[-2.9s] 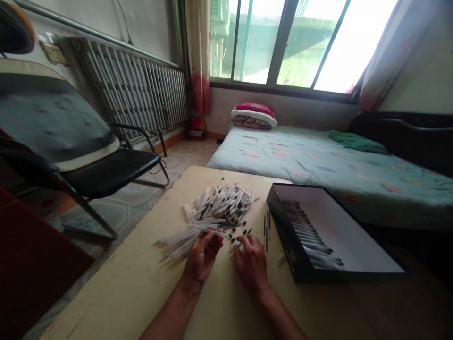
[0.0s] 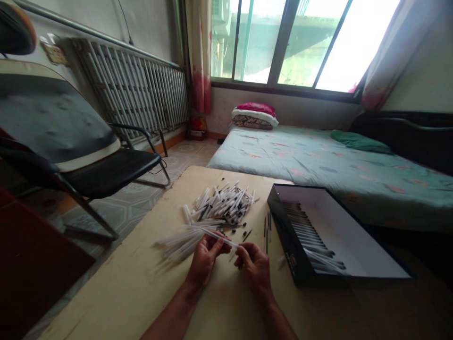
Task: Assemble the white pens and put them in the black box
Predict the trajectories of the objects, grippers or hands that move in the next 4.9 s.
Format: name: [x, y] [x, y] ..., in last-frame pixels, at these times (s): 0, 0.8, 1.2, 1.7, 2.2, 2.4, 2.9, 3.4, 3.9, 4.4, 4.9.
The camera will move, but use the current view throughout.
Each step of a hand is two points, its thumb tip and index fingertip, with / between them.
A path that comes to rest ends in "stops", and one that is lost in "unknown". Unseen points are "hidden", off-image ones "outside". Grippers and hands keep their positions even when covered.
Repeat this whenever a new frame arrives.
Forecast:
white pen: [221, 239] [222, 239] [221, 239] [221, 237] [221, 238] [221, 237] [221, 237] [221, 239] [229, 237] [257, 234] [240, 238]
left hand: [225, 240]/[222, 238] [224, 240]/[222, 237] [223, 239]/[221, 237] [222, 239]/[220, 236] [223, 239]/[221, 237] [223, 239]/[221, 236] [222, 238]/[220, 237] [224, 239]/[221, 237] [233, 247]/[234, 240] [233, 250]/[241, 245] [235, 251]/[235, 249]
right hand: [239, 247]/[239, 250] [243, 247]/[238, 258] [243, 247]/[238, 258] [240, 248]/[236, 247] [240, 248]/[236, 254] [241, 247]/[237, 255] [240, 248]/[236, 249] [240, 248]/[236, 260] [240, 250]/[235, 242] [256, 244]/[251, 244] [242, 249]/[237, 248]

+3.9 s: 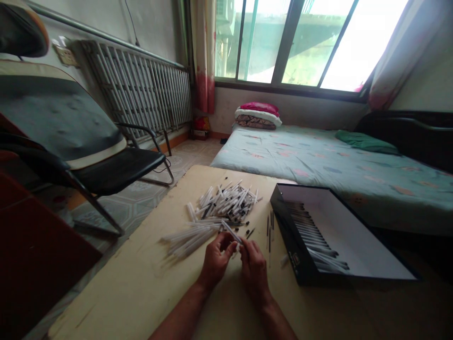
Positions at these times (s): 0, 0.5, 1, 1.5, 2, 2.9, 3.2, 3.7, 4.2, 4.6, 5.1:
white pen: [233, 234] [260, 233] [243, 236] [238, 236] [228, 244] [229, 245] [234, 238] [320, 235] [325, 261] hidden hidden
clear pen cap: hidden hidden [226, 248] [219, 242] [216, 231] [224, 237] [227, 227] [305, 226] hidden hidden hidden
left hand: [237, 243]/[237, 237] [236, 247]/[244, 243] [238, 248]/[239, 246] [231, 237]/[233, 235] [215, 227]/[218, 228] [224, 231]/[225, 233] [217, 227]/[221, 222] [218, 226]/[220, 224] [218, 226]/[220, 224] [218, 226]/[220, 224] [214, 227]/[215, 228]
right hand: [244, 247]/[238, 240] [259, 242]/[254, 241] [245, 246]/[240, 245] [244, 247]/[238, 243] [235, 254]/[232, 256] [235, 252]/[231, 267] [241, 246]/[234, 254] [333, 243]/[330, 243] [337, 260]/[332, 262] [318, 252]/[307, 251] [275, 225]/[270, 224]

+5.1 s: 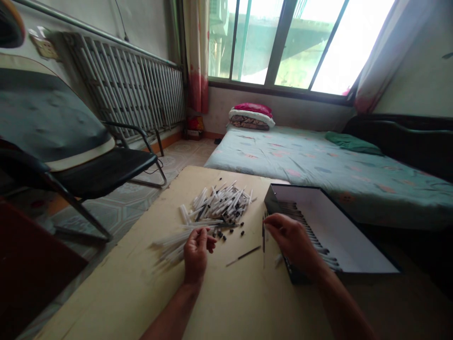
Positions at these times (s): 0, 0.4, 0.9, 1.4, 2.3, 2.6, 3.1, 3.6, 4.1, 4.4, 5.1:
white pen: hidden hidden hidden [222, 234] [206, 230] [207, 230] [206, 230] [203, 231] [204, 230] [208, 232] [208, 231]
black ink refill: hidden hidden hidden hidden [245, 246] [245, 246] [247, 242] [242, 235] [234, 246] [230, 243] hidden
left hand: [208, 230]/[209, 231] [203, 229]/[206, 230] [203, 229]/[207, 231] [230, 246]/[232, 232] [210, 229]/[211, 231] [212, 230]/[212, 232] [212, 230]/[212, 232] [207, 228]/[207, 230] [207, 228]/[208, 230] [214, 231]/[215, 232] [211, 232]/[212, 229]
right hand: [269, 226]/[265, 225] [241, 208]/[236, 196] [248, 231]/[239, 222] [243, 247]/[237, 243] [252, 239]/[248, 240] [252, 240]/[248, 242] [258, 242]/[253, 241] [251, 240]/[248, 242] [242, 253]/[241, 256] [239, 249]/[239, 251] [239, 258]/[234, 257]

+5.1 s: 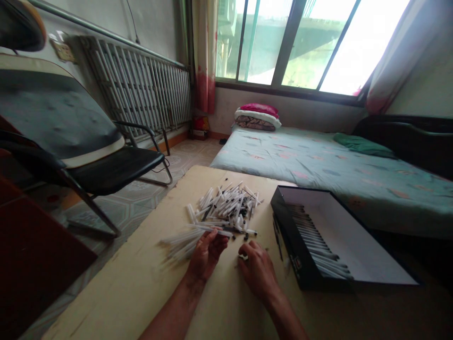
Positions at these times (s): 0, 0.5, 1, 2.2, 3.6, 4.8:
white pen: [214, 231] [217, 233] [223, 236] [226, 238] [227, 237] [258, 230]
small black pen plug: [242, 256] [246, 240] [243, 244] hidden hidden hidden
left hand: [217, 232]/[218, 230] [224, 235]/[225, 233] [228, 238]/[228, 236] [231, 239]/[232, 238] [229, 238]/[230, 236] [241, 243]/[240, 238]
right hand: [245, 259]/[240, 258] [250, 242]/[247, 240] [244, 247]/[244, 242] [248, 247]/[245, 260] [244, 247]/[241, 249] [259, 243]/[254, 241]

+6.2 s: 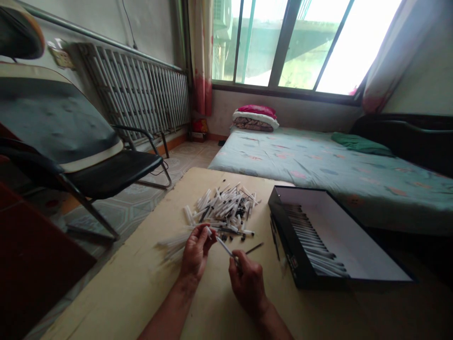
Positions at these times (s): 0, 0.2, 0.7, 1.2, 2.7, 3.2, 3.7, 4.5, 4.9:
white pen: [224, 246] [224, 247] [224, 247] [224, 248] [319, 249] hidden hidden hidden hidden
clear pen cap: [210, 230] [212, 232] [217, 237] [219, 242] hidden hidden hidden hidden hidden
left hand: [209, 229]/[208, 225] [214, 231]/[212, 227] [217, 233]/[215, 232] [218, 233]/[220, 233] [213, 229]/[214, 226] [211, 232]/[211, 230] stops
right hand: [232, 261]/[228, 260] [232, 260]/[228, 260] [231, 259]/[227, 260] [230, 259]/[227, 267] [320, 242]/[315, 245] [263, 232]/[258, 233] [236, 231]/[232, 228] [240, 233]/[236, 233] [248, 232]/[245, 234]

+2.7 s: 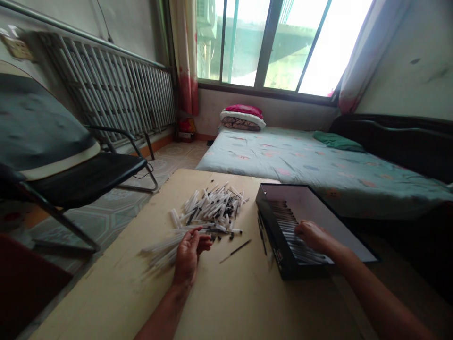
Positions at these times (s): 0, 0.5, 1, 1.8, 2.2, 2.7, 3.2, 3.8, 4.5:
white pen barrel: hidden hidden hidden hidden hidden hidden [207, 202] [202, 220] [192, 233]
black ink refill: hidden hidden hidden [235, 215] [231, 223] [233, 238] [232, 245] [230, 250] [211, 251]
left hand: [201, 232]/[202, 228] [198, 234]/[199, 232] [193, 233]/[194, 233] [194, 233]/[195, 233] [196, 233]/[197, 233] [218, 221]/[219, 216] [216, 215]/[219, 214] [209, 244]/[208, 237] [198, 241]/[197, 235]
right hand: [304, 235]/[299, 239] [250, 230]/[245, 232] [224, 231]/[221, 228] [229, 233]/[225, 234] [236, 231]/[233, 234] [244, 243]/[243, 243] [238, 249]/[236, 250] [230, 252]/[228, 254] [219, 262]/[214, 258]

